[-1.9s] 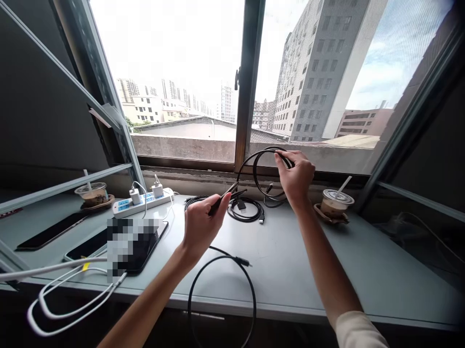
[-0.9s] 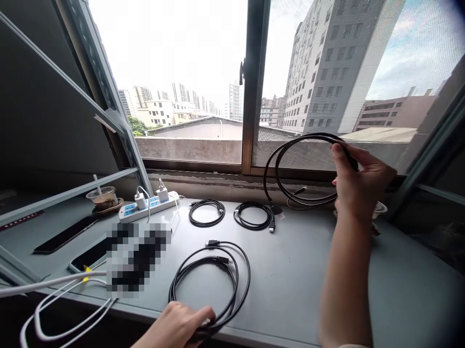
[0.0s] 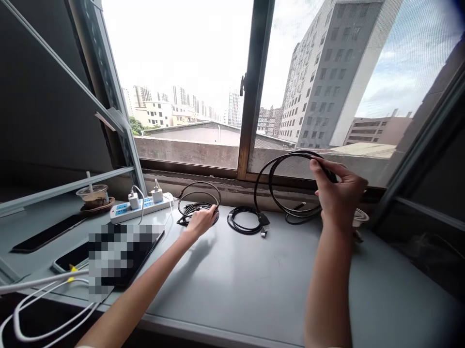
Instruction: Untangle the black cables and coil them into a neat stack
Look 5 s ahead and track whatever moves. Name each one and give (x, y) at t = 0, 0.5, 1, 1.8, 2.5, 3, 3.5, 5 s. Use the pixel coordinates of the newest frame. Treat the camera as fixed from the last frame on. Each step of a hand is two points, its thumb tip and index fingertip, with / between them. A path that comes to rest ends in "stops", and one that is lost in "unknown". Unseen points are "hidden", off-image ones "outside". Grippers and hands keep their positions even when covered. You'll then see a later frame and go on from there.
thick black HDMI cable: (296, 188) (275, 189) (256, 196) (257, 200) (249, 190) (242, 195) (243, 193) (242, 209)
thick black HDMI cable: (199, 203) (194, 219) stops
left hand: (217, 212)/(214, 211) (243, 175)/(241, 166) (230, 160)/(232, 169) (244, 176)/(245, 173) (196, 149)/(196, 162) (171, 152)/(174, 163) (172, 148)/(175, 159) (208, 154)/(218, 170)
right hand: (315, 160)/(314, 157) (287, 166)/(285, 161) (277, 165)/(272, 163) (275, 168)/(271, 164) (321, 176)/(325, 159) (353, 194)/(354, 178) (383, 182)/(388, 183) (248, 173)/(238, 182)

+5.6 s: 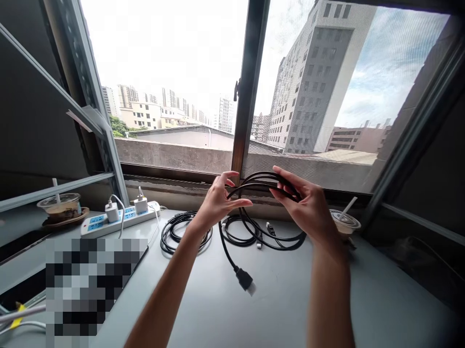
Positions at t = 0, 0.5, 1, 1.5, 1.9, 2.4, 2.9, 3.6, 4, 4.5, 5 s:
thick black HDMI cable: (262, 215) (264, 192) (243, 193) (269, 219) (271, 219) (247, 186) (245, 196) (246, 201) (243, 201) (244, 193) (267, 189)
left hand: (253, 201)/(239, 176) (236, 173)/(229, 200) (228, 175)/(208, 197) (248, 186)/(236, 210) (271, 219)/(268, 248) (232, 173)/(232, 179) (232, 179)/(225, 195) (196, 172)/(196, 209) (213, 163)/(202, 202) (223, 158)/(209, 190) (259, 193)/(250, 207)
right hand: (269, 191)/(271, 169) (287, 182)/(291, 158) (264, 189)/(261, 180) (284, 197)/(278, 185) (295, 208)/(295, 204) (277, 171)/(282, 158) (264, 178)/(269, 164) (254, 214)/(267, 222) (280, 195)/(262, 201) (264, 181)/(263, 162) (293, 173)/(290, 160)

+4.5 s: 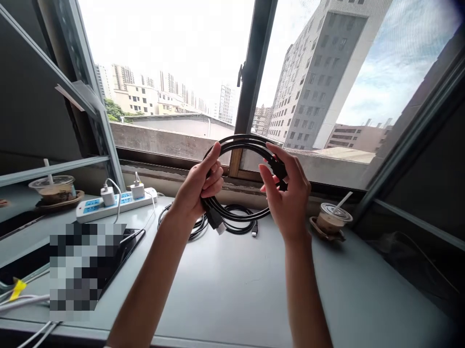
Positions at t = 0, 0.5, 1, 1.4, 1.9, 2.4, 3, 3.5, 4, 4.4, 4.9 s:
thick black HDMI cable: (243, 179) (270, 177) (240, 203) (242, 207) (243, 210) (243, 218) (237, 219) stops
left hand: (224, 141)/(208, 174) (258, 180)/(248, 194) (231, 200)/(229, 199) (227, 202)/(227, 196) (224, 206)/(226, 196) (223, 216)/(227, 203) (210, 212)/(215, 208) (212, 226)/(204, 224) (206, 216)/(204, 223) (206, 220)/(204, 224) (197, 209)/(198, 214)
right hand: (265, 168)/(265, 148) (293, 162)/(291, 150) (251, 207)/(252, 195) (254, 210)/(253, 201) (254, 209)/(252, 201) (249, 208)/(251, 206) (251, 214)/(250, 209) (254, 211)/(255, 210) (266, 209)/(264, 211) stops

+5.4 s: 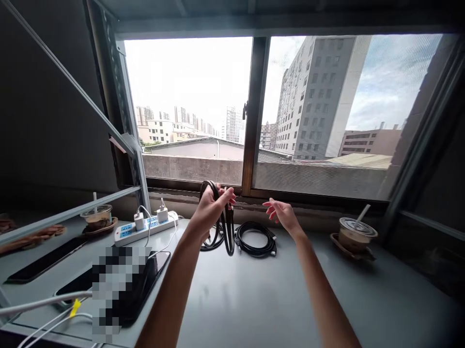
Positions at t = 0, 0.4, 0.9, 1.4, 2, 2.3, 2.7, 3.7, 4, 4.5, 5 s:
thick black HDMI cable: (217, 215) (218, 209) (229, 203) (232, 206) (240, 202) (234, 195) (247, 206) (244, 233) (259, 223) (263, 203) (248, 197)
left hand: (234, 189)/(226, 193) (242, 178)/(244, 187) (220, 172)/(222, 179) (197, 171)/(207, 182) (208, 174)/(203, 214) (210, 181)/(218, 216) (213, 173)/(225, 191) (243, 191)/(245, 208) (243, 202)/(239, 184) (243, 190)/(246, 196) (228, 183)/(219, 205)
right hand: (270, 200)/(265, 207) (235, 204)/(228, 215) (279, 181)/(270, 183) (306, 185)/(294, 177) (269, 193)/(270, 186) (247, 188)/(239, 198) (256, 188)/(253, 188) (247, 211)/(247, 212) (255, 202)/(254, 199) (277, 185)/(279, 182) (250, 190)/(250, 192)

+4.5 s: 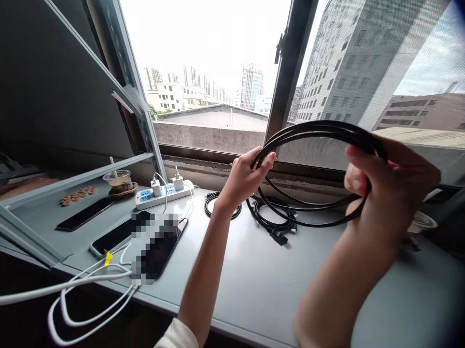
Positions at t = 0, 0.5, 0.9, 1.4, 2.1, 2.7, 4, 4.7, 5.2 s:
thick black HDMI cable: (316, 176) (284, 167) (296, 175) (304, 161) (302, 185) (299, 161) (276, 161) (271, 166) (257, 163)
left hand: (277, 157)/(279, 165) (260, 144)/(246, 175) (265, 160)/(264, 176) (295, 176)/(297, 192) (277, 158)/(260, 175) (289, 167)/(295, 180) (265, 134)/(261, 153) (237, 131)/(247, 155) (221, 134)/(222, 162)
right hand: (345, 149)/(352, 144) (285, 157)/(283, 160) (329, 147)/(315, 146) (318, 140)/(313, 153) (322, 155)/(328, 174) (317, 148)/(317, 130) (291, 155)/(289, 169) (281, 151)/(270, 167) (275, 154)/(275, 167)

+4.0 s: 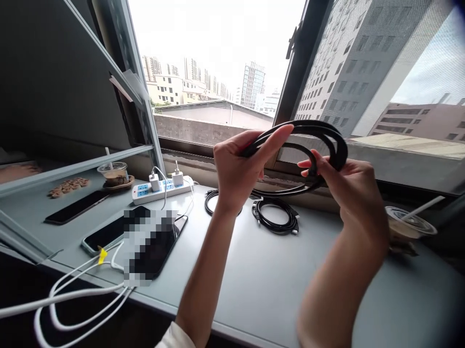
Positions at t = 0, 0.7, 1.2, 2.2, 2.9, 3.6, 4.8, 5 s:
thick black HDMI cable: (294, 159) (288, 165) (272, 161) (301, 171) (338, 166) (289, 204) (311, 176) (313, 174)
left hand: (289, 128)/(281, 149) (255, 124)/(262, 152) (233, 127)/(233, 158) (296, 149)/(254, 163) (322, 181)/(308, 192) (284, 201)/(275, 201) (286, 168)/(279, 170) (292, 174)/(286, 182)
right hand: (309, 154)/(304, 169) (303, 149)/(286, 165) (295, 152)/(292, 166) (370, 156)/(375, 117) (372, 151)/(372, 141) (300, 195)/(298, 196) (335, 160)/(327, 153) (350, 159)/(339, 149)

